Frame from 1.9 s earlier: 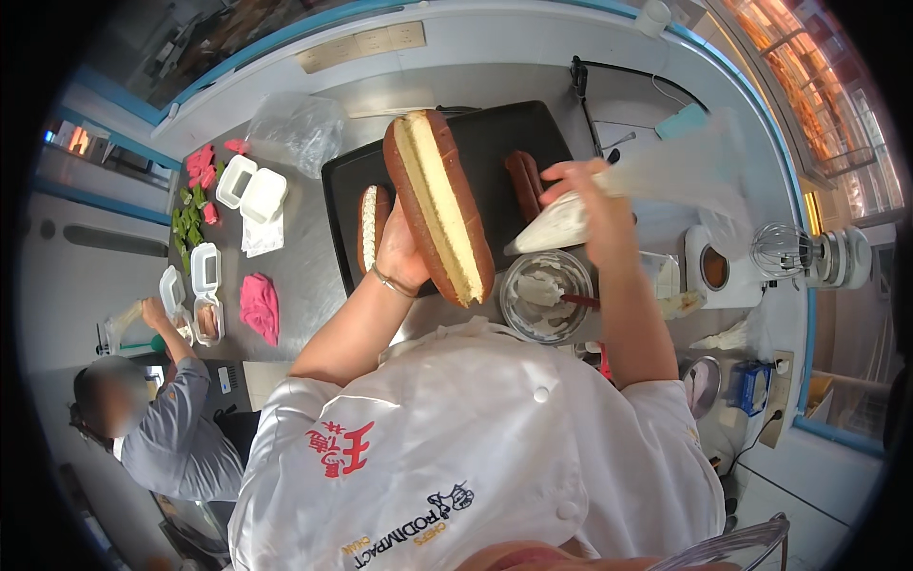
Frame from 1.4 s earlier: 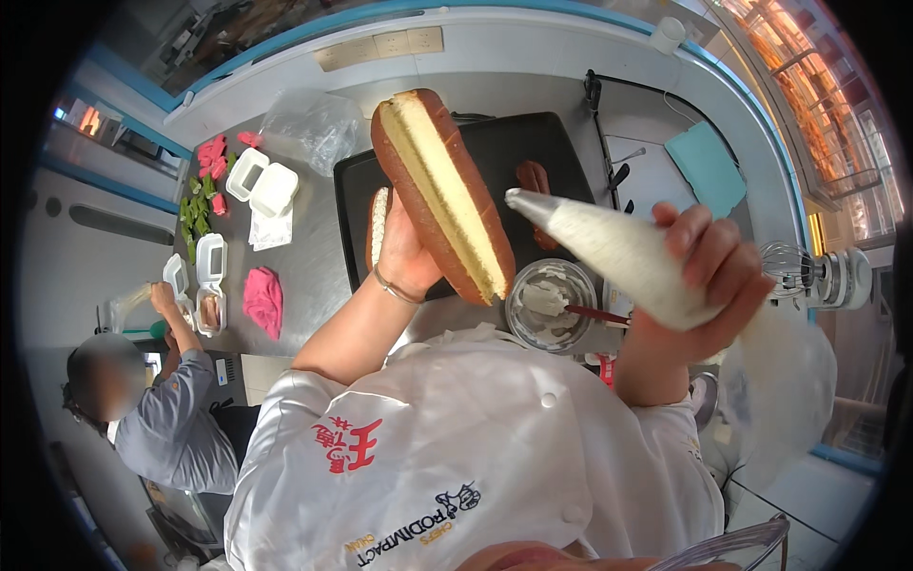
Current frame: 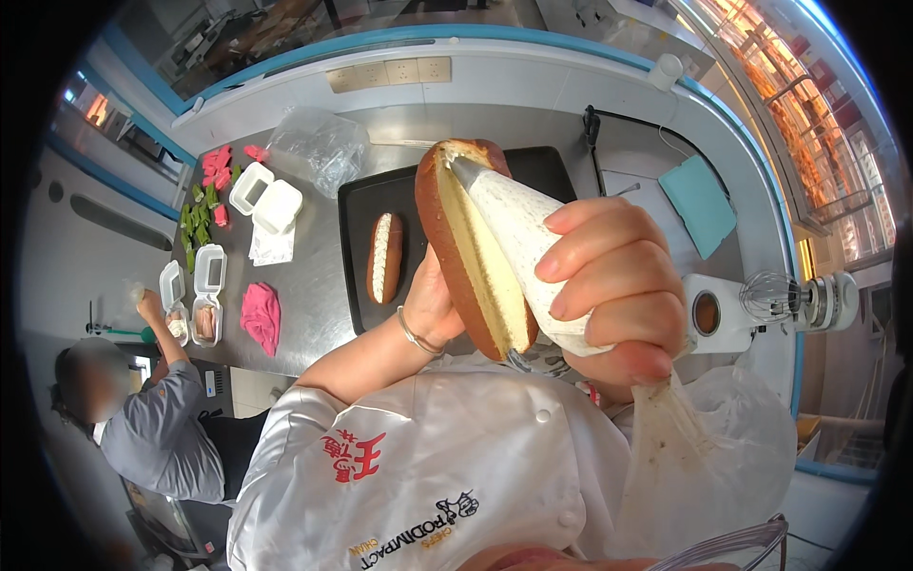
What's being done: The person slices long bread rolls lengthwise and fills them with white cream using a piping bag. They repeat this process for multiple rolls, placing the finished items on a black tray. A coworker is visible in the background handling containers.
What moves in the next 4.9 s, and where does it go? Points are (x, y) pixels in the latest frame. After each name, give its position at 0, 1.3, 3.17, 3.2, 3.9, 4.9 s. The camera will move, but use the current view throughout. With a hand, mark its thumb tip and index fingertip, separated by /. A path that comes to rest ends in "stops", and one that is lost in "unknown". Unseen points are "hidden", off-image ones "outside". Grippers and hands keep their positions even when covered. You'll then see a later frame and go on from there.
long bread roll: (471, 250) (430, 212) hidden hidden hidden (460, 257)
piping bag of white cream: (571, 285) (576, 355) (623, 312) (623, 312) (621, 313) (595, 339)
left hand: (447, 215)/(500, 205) (407, 196)/(440, 181) unknown
right hand: (664, 393)/(591, 321) (634, 433)/(595, 387) (749, 415)/(658, 364) (749, 414)/(658, 365) (740, 431)/(659, 370) (706, 452)/(633, 394)

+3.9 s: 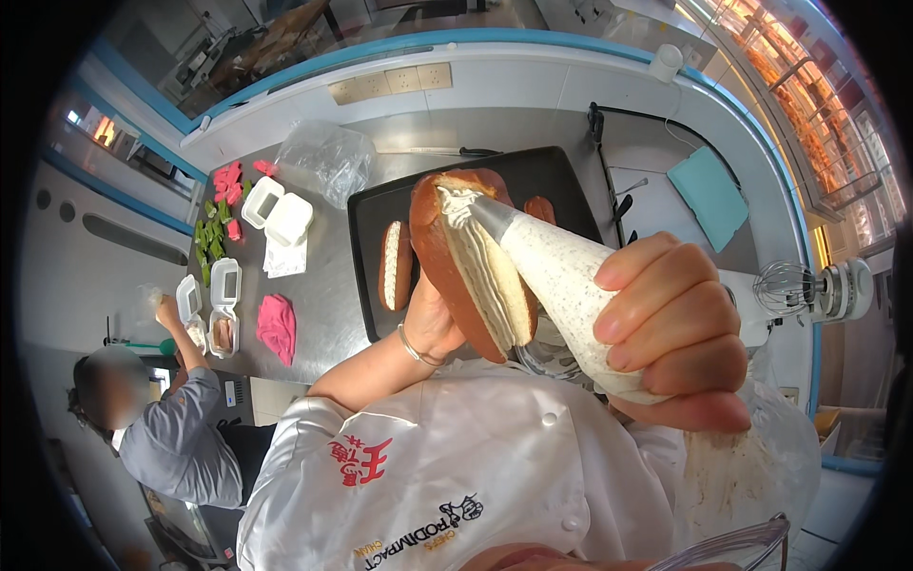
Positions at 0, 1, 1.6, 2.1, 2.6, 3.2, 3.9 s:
long bread roll: hidden (458, 262) (450, 255) (443, 253) (434, 248) (427, 241) (416, 239)
piping bag of white cream: (606, 314) (583, 341) (581, 357) (579, 362) (573, 369) (569, 383) (612, 346)
right hand: (736, 437)/(647, 373) (700, 458)/(624, 397) (680, 460)/(613, 406) (677, 467)/(613, 411) (667, 471)/(607, 415) (658, 479)/(604, 420) (755, 367)/(674, 370)

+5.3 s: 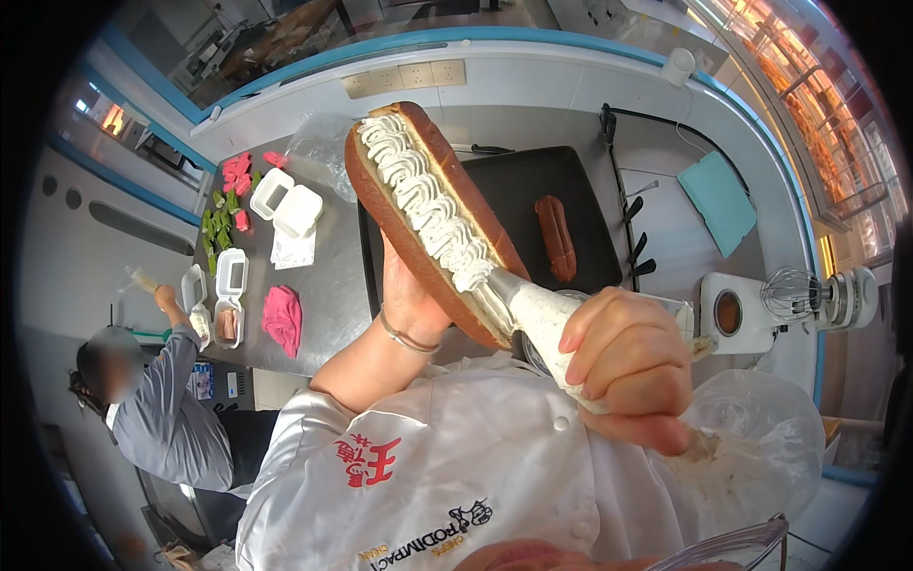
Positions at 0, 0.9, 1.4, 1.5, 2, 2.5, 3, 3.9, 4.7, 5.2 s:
long bread roll: (434, 220) (425, 217) (414, 215) (414, 214) (408, 214) (419, 209) (466, 268) (448, 245) stops
piping bag of white cream: (585, 354) (581, 377) (580, 380) (588, 368) (588, 370) (587, 363) (661, 347) (639, 370) (677, 290) (617, 277)
left hand: (453, 218)/(461, 198) (415, 213)/(433, 192) (382, 208)/(417, 187) (381, 207)/(416, 187) (372, 204)/(406, 184) (386, 181)/(424, 168) (447, 239)/(478, 243) (443, 320)/(462, 328) (432, 313)/(447, 319) (571, 310)/(581, 274)
right hand: (678, 460)/(609, 393) (646, 480)/(594, 409) (634, 479)/(598, 412) (646, 469)/(603, 406) (643, 475)/(599, 405) (677, 458)/(618, 407) (732, 350)/(680, 361) (678, 340)/(638, 364) (649, 246)/(630, 275) (547, 289)/(549, 278)

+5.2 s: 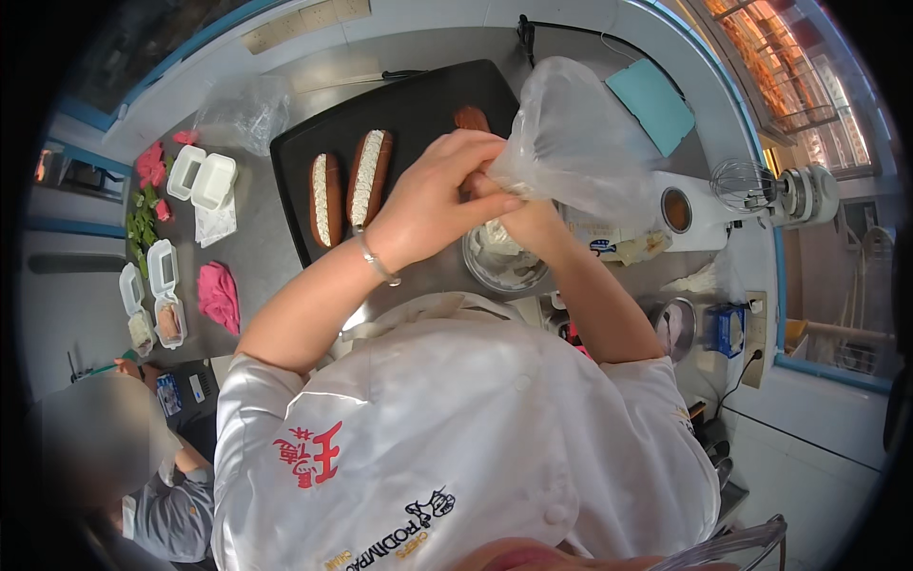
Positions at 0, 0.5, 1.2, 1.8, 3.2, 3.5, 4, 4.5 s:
long bread roll: (472, 121) (472, 121) (472, 121) (469, 152) (458, 113) (440, 102) (455, 121) (437, 142)
piping bag of white cream: (549, 157) (503, 154) (607, 177) (692, 328) (611, 206) (599, 193) (598, 175) (574, 174)
left hand: (502, 196)/(506, 156) (470, 145)/(476, 142) (490, 124)/(487, 88) (485, 145)/(448, 148) (397, 108)/(441, 96) (377, 98)/(434, 91) (403, 114)/(443, 115) (385, 84)/(424, 89)
right hand: (473, 185)/(473, 174) (459, 172)/(464, 134) (570, 169)/(550, 178) (684, 241)/(666, 251) (475, 191)/(503, 188) (472, 180)/(499, 177) (466, 141)/(511, 130) (459, 154)/(495, 148)

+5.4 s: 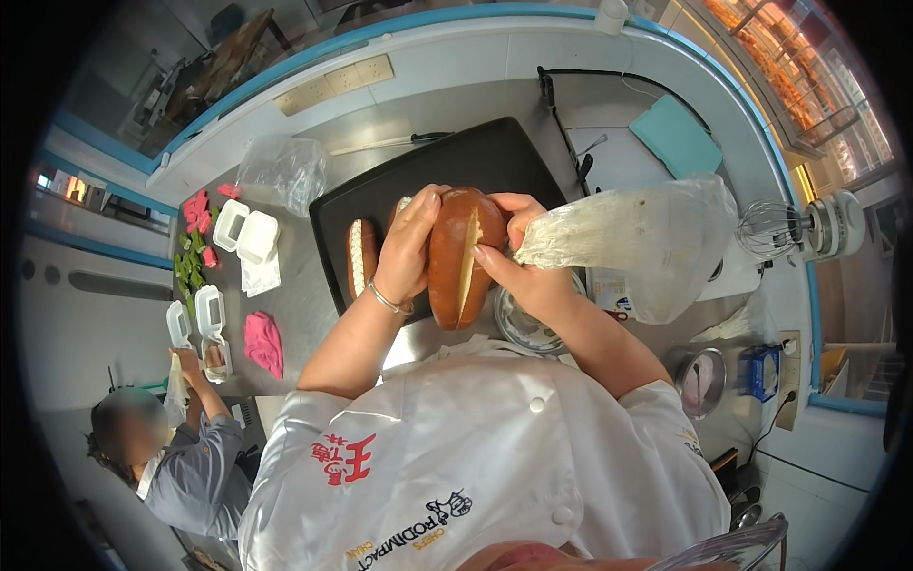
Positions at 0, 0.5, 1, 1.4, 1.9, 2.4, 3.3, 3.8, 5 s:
long bread roll: (465, 257) (474, 255) (492, 236) (432, 251) (385, 262) (313, 272) (347, 244) (338, 168) (266, 155)
piping bag of white cream: (599, 233) (600, 215) (603, 175) (496, 131) (495, 183) stops
black-handled bread knife: (398, 140) (398, 140) (398, 140) (398, 140) (398, 140) (401, 146) (405, 119) (440, 151) (369, 217)
left hand: (432, 194)/(461, 198) (439, 188)/(458, 196) (459, 192)/(504, 201) (406, 221)/(441, 214) (369, 244)/(399, 242) (288, 253)/(322, 243) (265, 223)/(328, 213) (296, 204)/(356, 162) (241, 195)/(273, 150)
right hand: (478, 250)/(515, 241) (489, 235)/(520, 225) (504, 192)/(515, 187) (487, 182)/(498, 189) (506, 175)/(517, 160) (422, 139)/(425, 135) (410, 197)/(402, 187) (460, 229)/(440, 216) (440, 274)/(416, 240)

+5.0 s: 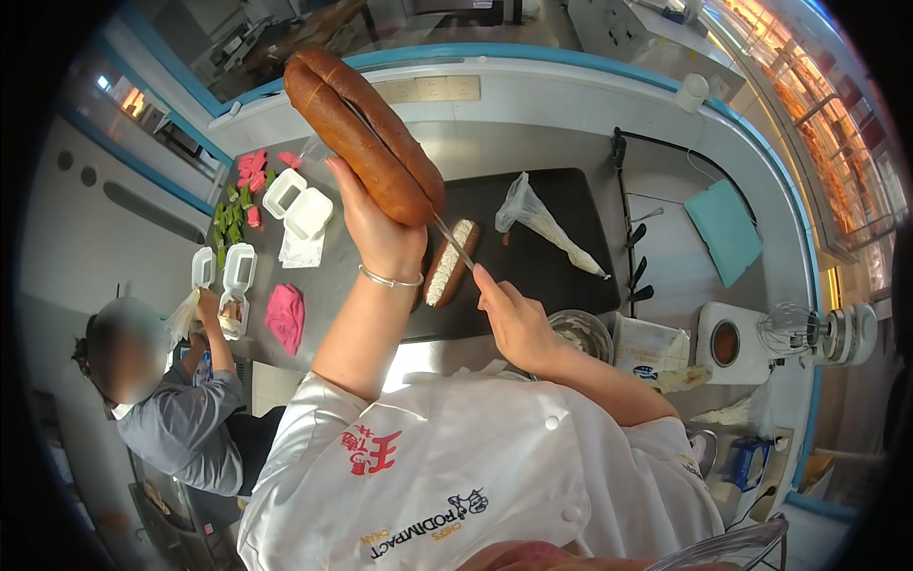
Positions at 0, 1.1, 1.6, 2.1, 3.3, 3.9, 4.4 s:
long bread roll: (364, 138) (375, 178) (444, 181) (474, 200) (508, 250) (453, 269) (423, 238)
piping bag of white cream: (546, 228) (546, 228) (546, 228) (546, 228) (546, 228) (546, 228) (554, 197)
black-handled bread knife: (442, 228) (465, 167) hidden hidden (467, 167) stops
left hand: (330, 167)/(370, 136) (366, 182)/(391, 176) (413, 194)/(441, 192) (472, 193)/(458, 176) (485, 236)/(507, 224) (430, 246)/(470, 252) (407, 223)/(443, 221)
right hand: (491, 300)/(479, 262) (473, 189)/(474, 166) (454, 211)/(475, 174) (496, 238)/(515, 196) (522, 206)/(538, 179) (491, 237)/(498, 223) (581, 223)/(584, 227)

